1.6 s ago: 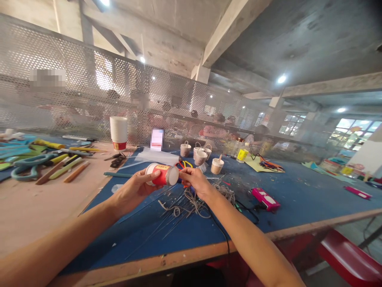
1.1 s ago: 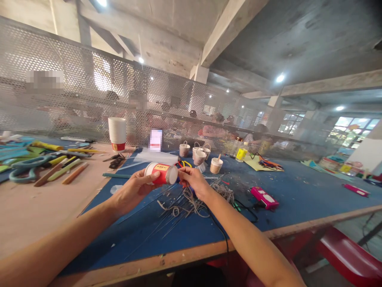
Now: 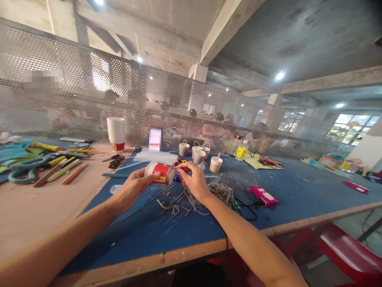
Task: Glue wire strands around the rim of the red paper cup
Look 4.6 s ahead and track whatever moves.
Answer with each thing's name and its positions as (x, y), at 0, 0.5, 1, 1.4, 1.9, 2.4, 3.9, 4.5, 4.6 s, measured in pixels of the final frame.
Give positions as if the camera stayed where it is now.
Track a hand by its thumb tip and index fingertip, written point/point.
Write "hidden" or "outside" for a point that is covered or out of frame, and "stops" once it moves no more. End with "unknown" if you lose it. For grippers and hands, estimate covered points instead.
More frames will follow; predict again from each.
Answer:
red and white paper cup: (160, 173) (152, 165) (151, 164) (151, 163) (153, 166) stops
blue hot glue gun: (182, 180) (182, 180) (185, 180) (188, 168) (189, 159) (186, 169) (183, 174) stops
left hand: (163, 174)/(164, 173) (158, 167)/(158, 167) (158, 167)/(155, 168) (157, 166)/(155, 166) (157, 167)/(158, 168) stops
right hand: (177, 169)/(177, 170) (172, 177)/(172, 182) (184, 182)/(193, 184) (190, 171)/(195, 177) (188, 166)/(190, 168) (181, 176)/(182, 178) (179, 181)/(184, 179) (180, 180)/(183, 175) (180, 180)/(183, 175)

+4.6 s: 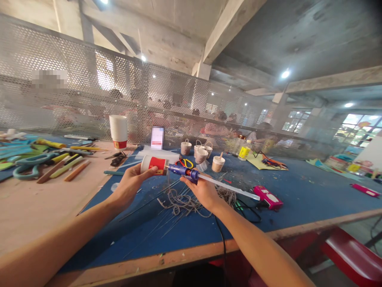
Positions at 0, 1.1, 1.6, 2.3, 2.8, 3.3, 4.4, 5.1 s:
blue hot glue gun: (185, 173) (187, 170) (188, 169) (188, 170) (186, 171) (183, 173) (191, 168) (187, 180)
right hand: (181, 179)/(185, 174) (184, 176)/(188, 174) (184, 175)/(188, 173) (186, 174)/(188, 172) (183, 177)/(188, 175) (182, 178)/(186, 178) (189, 174)/(190, 176) (188, 172)/(191, 173)

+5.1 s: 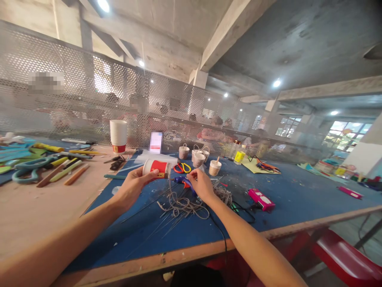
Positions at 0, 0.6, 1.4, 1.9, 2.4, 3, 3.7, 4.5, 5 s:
red and white paper cup: (157, 168) (161, 173) (163, 176) (163, 176) (164, 176) (164, 176) (163, 177) (163, 176) (150, 165)
long gray twine strand: (182, 205) (184, 201) (186, 202) (186, 202) (187, 202) (187, 202) (187, 202) (186, 203) (185, 198)
left hand: (161, 170)/(161, 171) (165, 175)/(166, 174) (166, 178)/(167, 178) (166, 179)/(168, 178) (166, 179)/(169, 176) (166, 180)/(168, 179) (164, 176)/(168, 175) (165, 177)/(167, 176) (155, 167)/(155, 165)
right hand: (187, 176)/(189, 176) (177, 169)/(176, 172) (176, 169)/(176, 171) (177, 169)/(177, 172) (177, 171)/(178, 173) (176, 172)/(178, 175) (177, 172)/(178, 178) (177, 175)/(177, 171) (172, 182)/(173, 180)

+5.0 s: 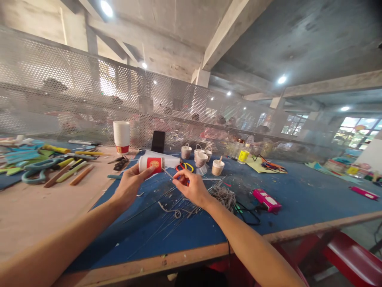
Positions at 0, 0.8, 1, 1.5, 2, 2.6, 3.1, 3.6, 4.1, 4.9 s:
red and white paper cup: (152, 165) (141, 161) (141, 161) (145, 164) (157, 168) (159, 169) (159, 169) (160, 171) (160, 171) (153, 164)
long gray twine strand: (186, 198) (195, 203) (198, 200) (185, 194) (175, 197) (175, 202) (175, 202) (174, 202) (175, 203) (184, 199)
left hand: (157, 167)/(156, 164) (147, 161)/(145, 159) (148, 162)/(145, 159) (151, 164)/(149, 162) (164, 176)/(163, 166) (166, 180)/(164, 167) (165, 180)/(164, 167) (167, 183)/(166, 169) (167, 183)/(167, 168) (160, 175)/(158, 163)
right hand: (173, 182)/(174, 180) (206, 194)/(206, 196) (205, 176)/(201, 180) (186, 171)/(186, 172) (170, 173)/(172, 173) (167, 176)/(170, 177) (166, 180)/(168, 180) (168, 177)/(170, 177) (175, 172)/(176, 172) (204, 159)/(202, 159)

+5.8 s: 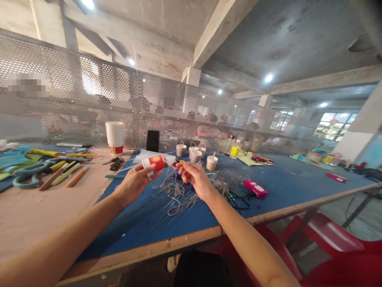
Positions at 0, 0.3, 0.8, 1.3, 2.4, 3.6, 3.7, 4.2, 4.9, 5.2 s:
blue hot glue gun: (185, 179) (185, 179) (185, 179) (185, 179) (191, 160) (179, 172) stops
right hand: (185, 164)/(177, 168) (205, 180)/(204, 192) (232, 161)/(231, 164) (177, 168)/(176, 169) (189, 163)/(194, 168) (177, 178)/(180, 179) stops

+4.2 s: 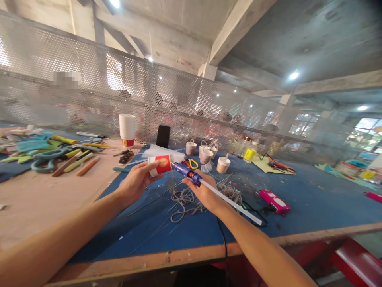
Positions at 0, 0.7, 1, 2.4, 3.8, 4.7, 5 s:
blue hot glue gun: (187, 173) (188, 173) (187, 173) (187, 173) (189, 171) (197, 169) (195, 170)
right hand: (184, 179)/(190, 181) (184, 178)/(191, 181) (185, 178)/(191, 182) (186, 178)/(192, 182) (187, 176)/(192, 179) (193, 172)/(196, 177) (193, 172)/(199, 182)

